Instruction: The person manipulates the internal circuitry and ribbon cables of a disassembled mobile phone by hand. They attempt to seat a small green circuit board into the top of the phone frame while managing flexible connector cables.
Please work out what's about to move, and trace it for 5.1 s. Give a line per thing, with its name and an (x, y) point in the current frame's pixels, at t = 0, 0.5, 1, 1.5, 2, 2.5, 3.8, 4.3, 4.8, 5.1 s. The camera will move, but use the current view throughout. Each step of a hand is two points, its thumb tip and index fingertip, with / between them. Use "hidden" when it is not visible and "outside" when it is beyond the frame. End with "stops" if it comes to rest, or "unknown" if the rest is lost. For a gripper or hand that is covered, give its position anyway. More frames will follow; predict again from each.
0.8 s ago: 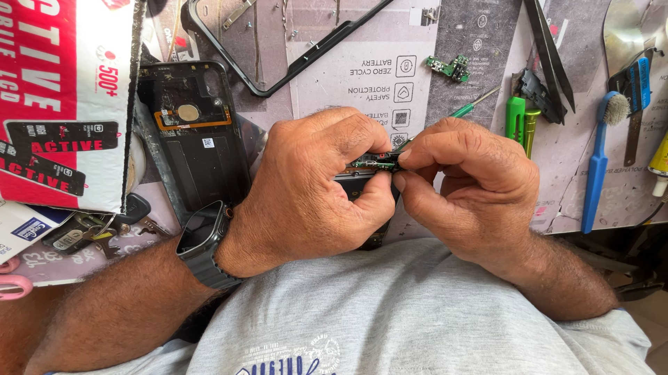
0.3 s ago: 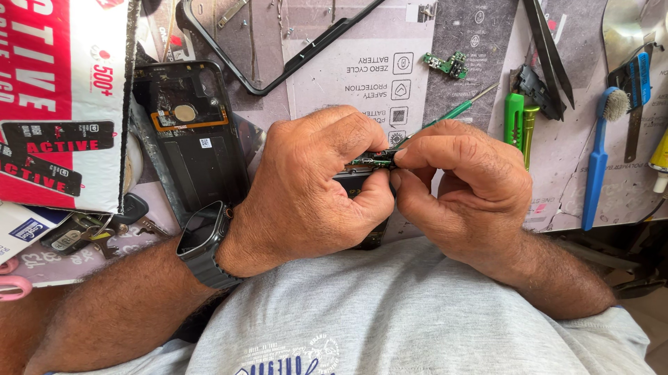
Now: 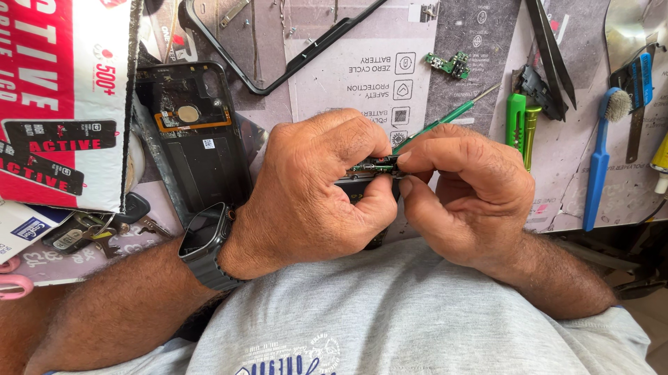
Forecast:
small green circuit board: (374, 167) (381, 165) (382, 170) (385, 180) (386, 183) (387, 182) (378, 174) (379, 165) (380, 168) (380, 162)
opened phone body with black battery: (357, 190) (357, 190) (356, 194) (359, 204) (359, 205) (360, 205) (354, 197) (358, 194) stops
left hand: (382, 177)/(378, 162) (384, 177)/(377, 166) (383, 183)/(379, 169) (386, 191)/(384, 176) (385, 192)/(384, 178) (385, 192)/(384, 176) (375, 185)/(384, 164) (379, 177)/(385, 149) (378, 175)/(384, 147) (374, 172)/(383, 143)
right hand: (409, 181)/(411, 158) (405, 179)/(415, 151) (405, 181)/(417, 159) (408, 188)/(416, 165) (407, 191)/(414, 167) (406, 191)/(414, 168) (408, 188)/(422, 174) (411, 175)/(410, 156) (407, 175)/(416, 158) (412, 170)/(417, 165)

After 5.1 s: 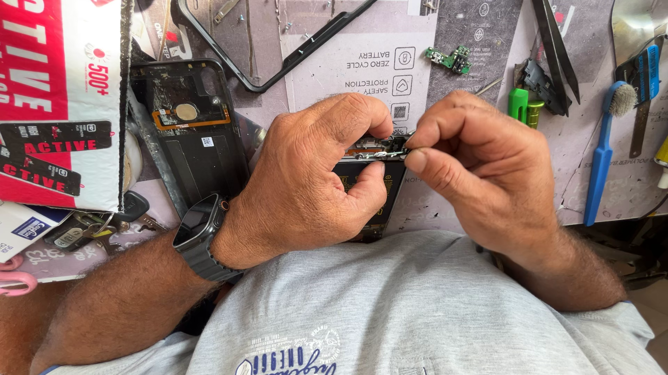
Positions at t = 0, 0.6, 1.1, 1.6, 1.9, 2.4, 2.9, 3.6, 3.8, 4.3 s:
opened phone body with black battery: (359, 184) (363, 193) stops
right hand: (411, 162)/(416, 157) (414, 151)/(416, 146) (408, 146)/(413, 148) (410, 150)/(417, 151) (413, 150)/(418, 148) (414, 146)/(416, 142) (411, 150)/(415, 144) (409, 149)/(411, 143) stops

